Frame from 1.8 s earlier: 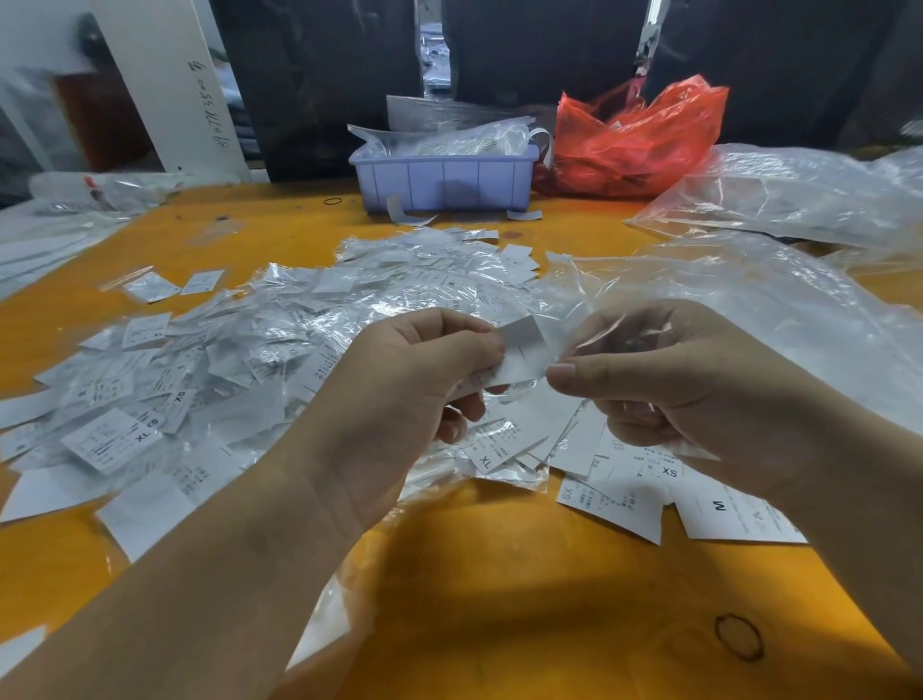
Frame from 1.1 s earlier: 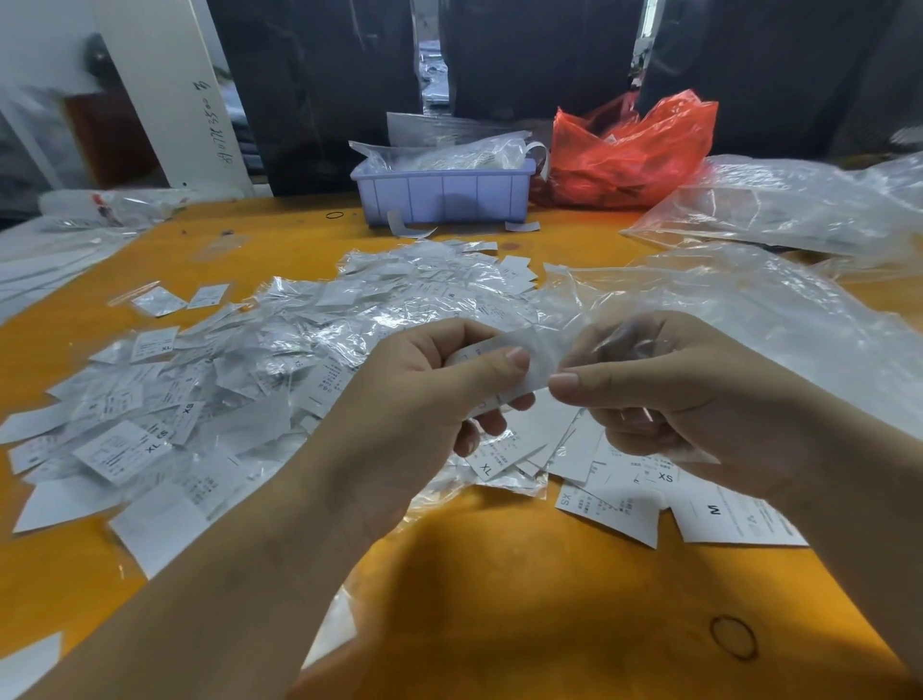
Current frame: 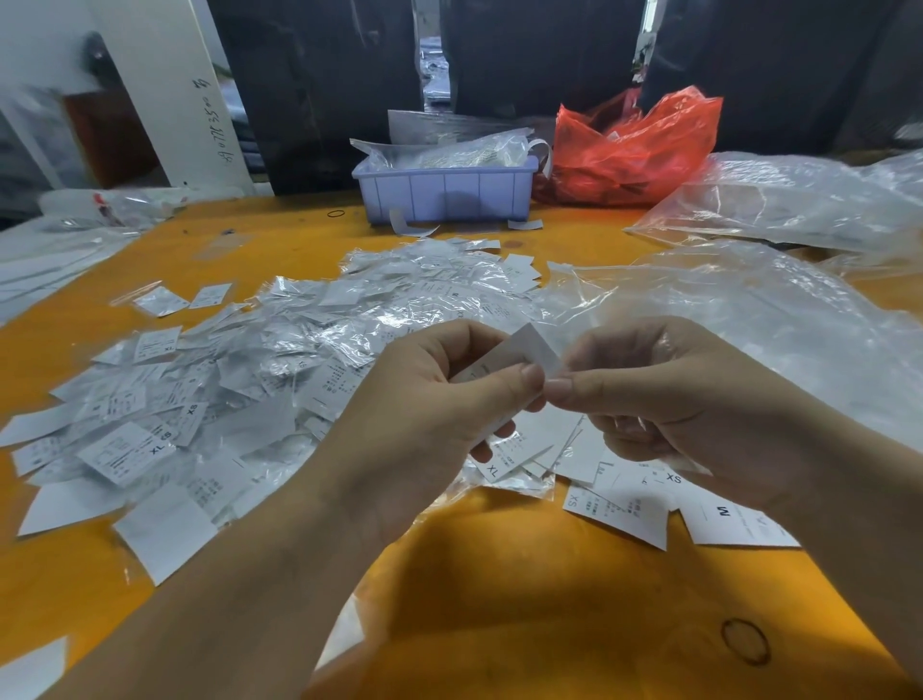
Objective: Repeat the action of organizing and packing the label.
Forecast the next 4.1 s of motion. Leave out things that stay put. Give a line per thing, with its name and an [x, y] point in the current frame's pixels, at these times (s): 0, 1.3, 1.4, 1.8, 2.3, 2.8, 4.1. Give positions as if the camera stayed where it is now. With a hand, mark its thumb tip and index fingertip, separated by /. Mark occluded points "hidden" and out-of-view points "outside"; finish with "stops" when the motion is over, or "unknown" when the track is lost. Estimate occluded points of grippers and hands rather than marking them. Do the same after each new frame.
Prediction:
white paper size label (L): [508, 369] [533, 368] [539, 366] [540, 360] [567, 339] [596, 328] hidden
small clear plastic bag: [613, 358] [592, 368] [595, 368] [603, 359] [597, 340] [596, 328] hidden
left hand: [551, 377]/[546, 376] [519, 370]/[526, 376] [523, 369]/[527, 376] [523, 365]/[531, 371] [514, 360]/[526, 373] [534, 365]/[540, 374] [567, 455]/[551, 418]
right hand: [540, 421]/[537, 419] [538, 398]/[534, 413] [550, 383]/[530, 402] [571, 344]/[585, 367] [584, 335]/[581, 353] [549, 386]/[531, 384] [563, 468]/[574, 407]

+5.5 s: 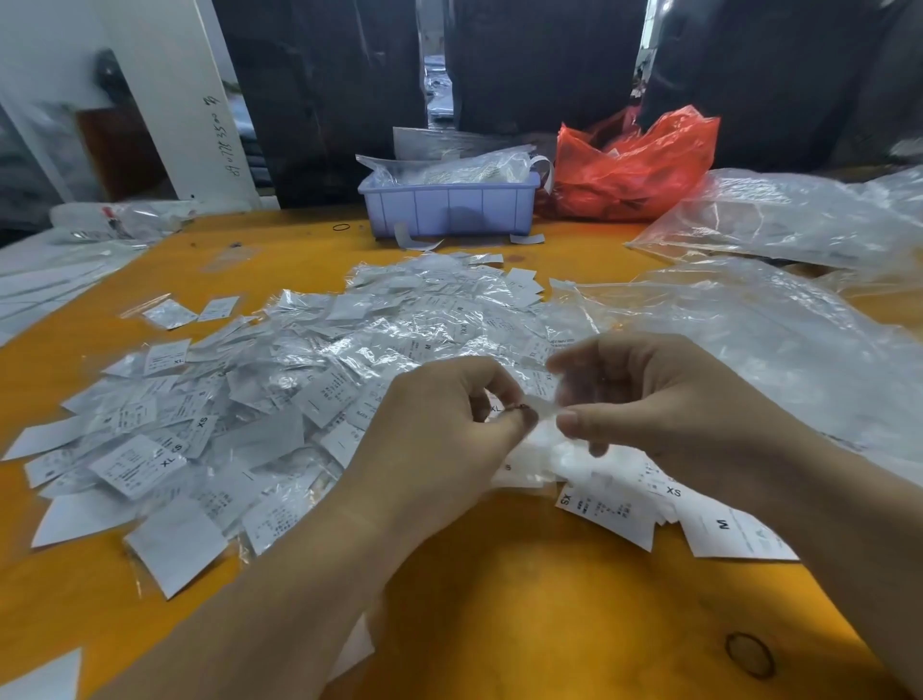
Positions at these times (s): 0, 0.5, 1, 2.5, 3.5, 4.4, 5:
white paper size label (XS): [508, 416] [498, 381] [485, 368] [558, 415] [527, 393] stops
small clear plastic bag: [562, 397] [569, 375] [570, 360] [621, 329] [587, 346] [590, 346] [594, 349]
left hand: [538, 404]/[526, 417] [483, 336]/[488, 376] [497, 377]/[490, 387] [572, 394]/[580, 414] [537, 380]/[539, 396] [533, 373]/[538, 387] [526, 363]/[536, 377]
right hand: [551, 424]/[540, 375] [571, 390]/[555, 360] [574, 386]/[551, 330] [598, 325]/[609, 349] [576, 386]/[541, 381] [567, 391]/[550, 402] [570, 388]/[575, 403]

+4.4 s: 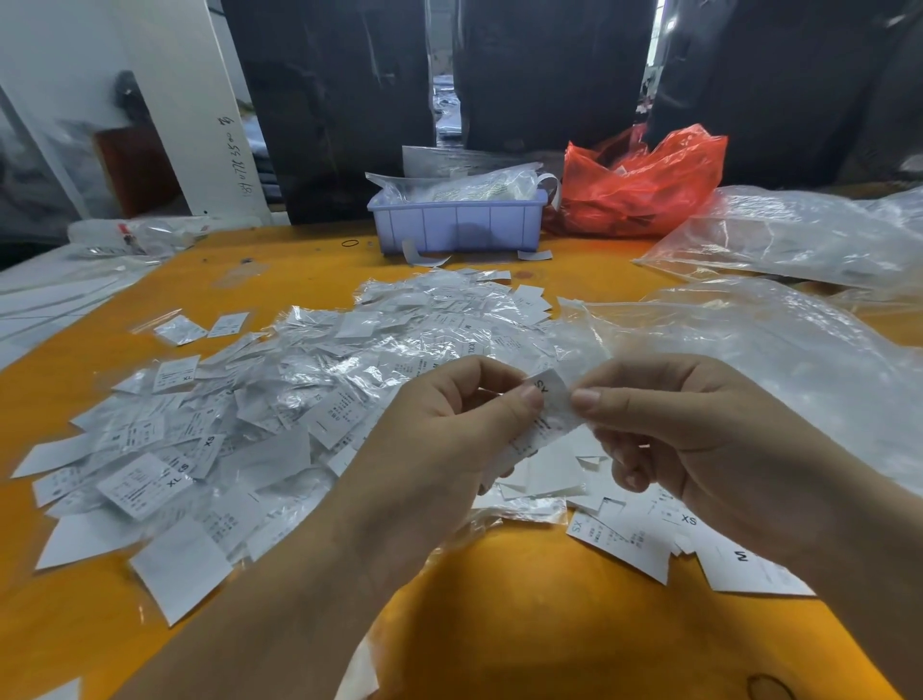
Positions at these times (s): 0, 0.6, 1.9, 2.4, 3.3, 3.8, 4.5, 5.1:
white paper size label (XS): [534, 417] [534, 415] [554, 410] [536, 373] [556, 397] [558, 395] [566, 406] [551, 395]
small clear plastic bag: [603, 372] [607, 376] [611, 377] [631, 358] [623, 363] [640, 352] [637, 362] [635, 377]
left hand: [543, 398]/[549, 412] [537, 389]/[546, 401] [543, 387]/[554, 407] [510, 371]/[525, 384] [528, 393]/[542, 412] [533, 404]/[544, 408] [542, 413]/[550, 422] [528, 391]/[547, 407]
right hand: [579, 418]/[562, 428] [582, 416]/[588, 431] [566, 410]/[581, 416] [620, 383]/[621, 387] [613, 407]/[630, 408] [632, 367]/[691, 402] [625, 406]/[696, 409] [605, 422]/[619, 430]

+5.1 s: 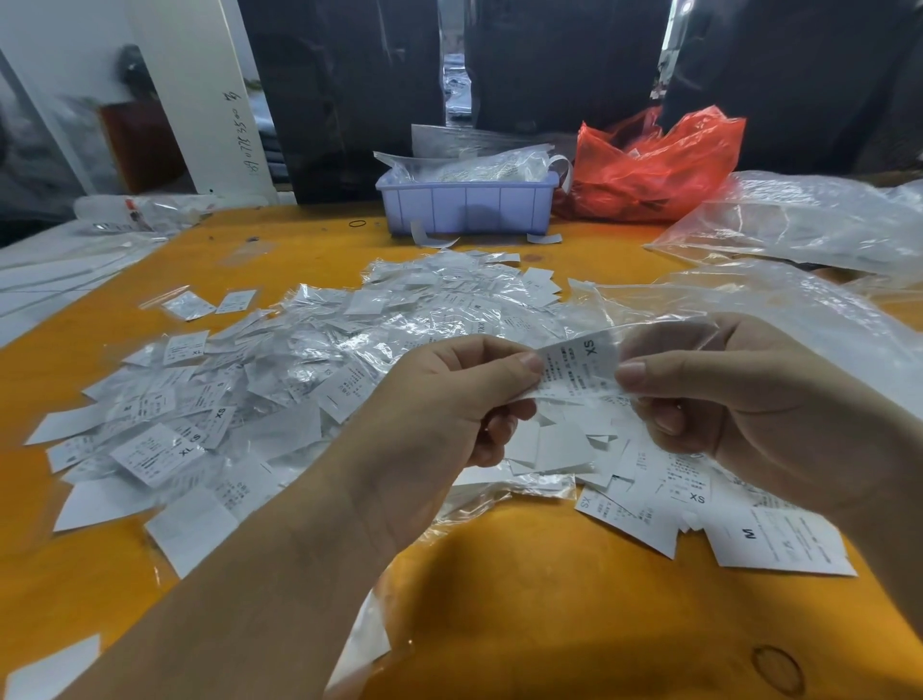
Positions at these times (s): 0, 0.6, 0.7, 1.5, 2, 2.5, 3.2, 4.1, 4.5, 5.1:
white paper size label (XS): [565, 369] [553, 395] [552, 390] [537, 372] [537, 371] [516, 377] [504, 390] [570, 416] [561, 414] [557, 414]
small clear plastic bag: [652, 351] [625, 364] [621, 362] [605, 352] [603, 353] [588, 366] [594, 363] [614, 321] [602, 334] [588, 356]
left hand: [541, 366]/[562, 380] [566, 389]/[568, 402] [570, 384]/[567, 401] [560, 371]/[571, 389] [555, 365]/[571, 384] [547, 362]/[574, 368] [589, 373]/[580, 399] [581, 379]/[602, 414] [563, 372]/[589, 410] [565, 375]/[586, 394]
right hand: [620, 396]/[634, 403] [598, 426]/[576, 425] [593, 427]/[567, 426] [567, 414]/[559, 419] [577, 400]/[581, 429] [574, 416]/[595, 464] [578, 418]/[553, 422] [612, 344]/[615, 386] [573, 382]/[600, 405] [586, 395]/[570, 411]

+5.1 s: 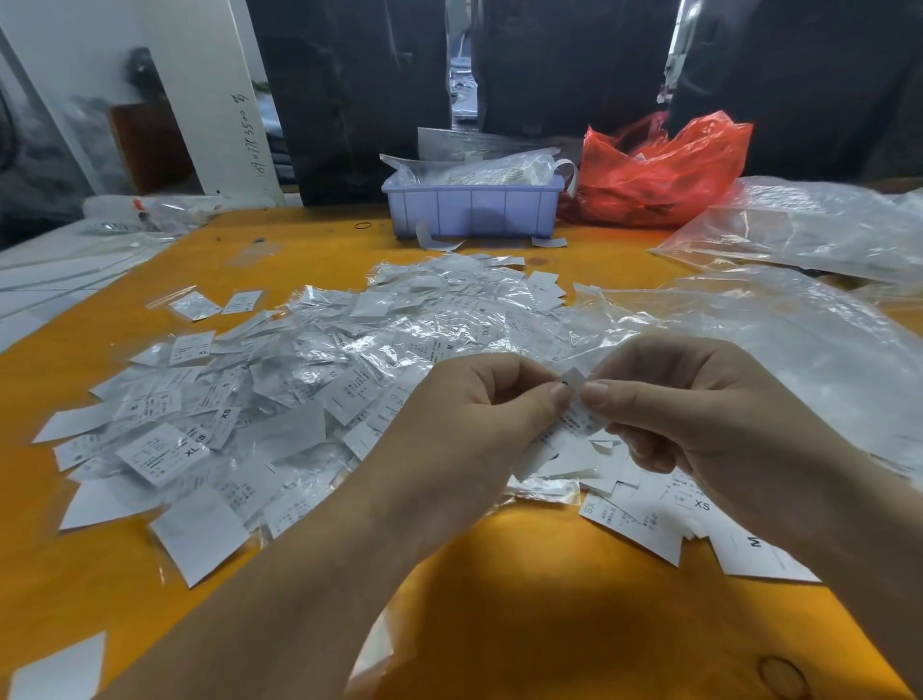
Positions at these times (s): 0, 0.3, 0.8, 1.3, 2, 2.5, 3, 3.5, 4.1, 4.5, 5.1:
white paper size label (XS): [562, 419] [558, 415] [564, 427] [556, 436] [556, 350] [541, 334] [536, 342] hidden hidden hidden hidden
small clear plastic bag: [594, 361] [595, 362] [603, 359] [570, 359] [559, 328] [547, 325] [543, 335] hidden hidden hidden hidden
white printed paper label: hidden hidden hidden hidden hidden hidden hidden hidden [552, 445] [574, 407] [586, 414]
left hand: [570, 380]/[591, 399] [577, 365]/[590, 366] [563, 366]/[579, 406] [546, 353]/[554, 389] [550, 360]/[566, 377] [575, 389]/[588, 394] [552, 377]/[571, 382] [481, 374]/[455, 399] [574, 433]/[563, 418] [567, 412]/[552, 433] [585, 423]/[567, 443]
right hand: [592, 400]/[576, 416] [570, 410]/[579, 427] [582, 395]/[584, 425] [580, 406]/[562, 436] [562, 395]/[564, 413] [595, 391]/[568, 390] [561, 399]/[568, 414] [594, 440]/[579, 401] [566, 424]/[574, 448] [681, 339]/[641, 332] [688, 418]/[655, 375]

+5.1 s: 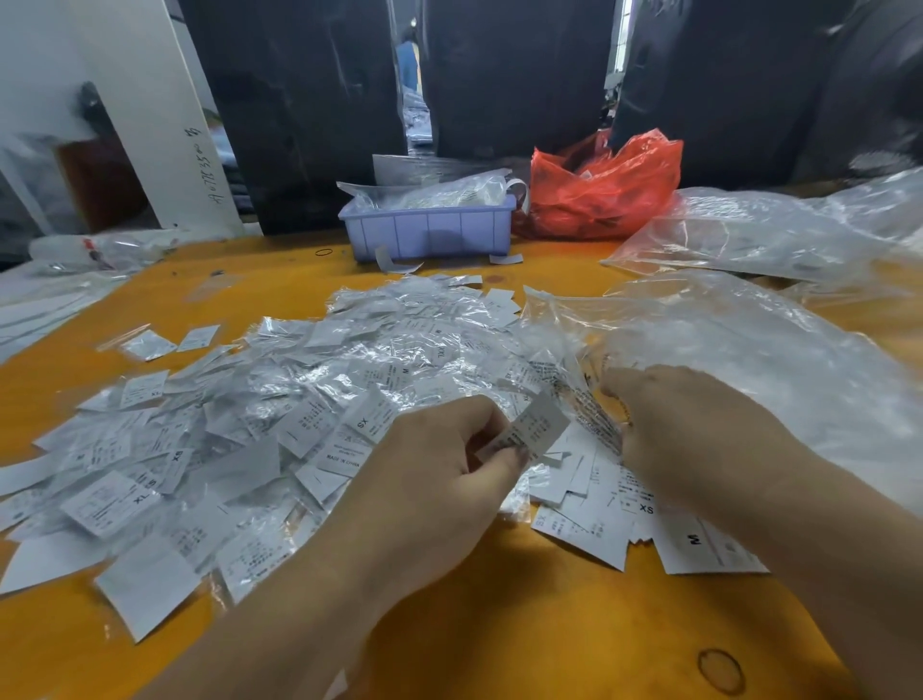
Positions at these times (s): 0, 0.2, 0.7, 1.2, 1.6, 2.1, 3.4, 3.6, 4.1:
white printed paper label: [528, 430] [524, 427] [528, 431] [516, 416] [465, 392] [458, 416] [462, 437] [446, 402] [455, 415]
small clear plastic bag: hidden hidden hidden [599, 350] [549, 368] [533, 399] [524, 437] [520, 407] [525, 416]
left hand: [528, 439]/[511, 460] [526, 437]/[508, 461] [532, 443]/[513, 464] [522, 430]/[514, 445] [474, 398]/[473, 345] [517, 402]/[526, 426] [557, 445]/[513, 461] [518, 400]/[502, 410] [510, 401]/[529, 415]
right hand: [632, 424]/[601, 385] [650, 425]/[603, 401] [653, 416]/[594, 381] [616, 334]/[588, 333] [577, 345]/[561, 344] [545, 363]/[522, 368] [528, 462]/[526, 462] [566, 447]/[566, 422] [517, 407]/[520, 429]

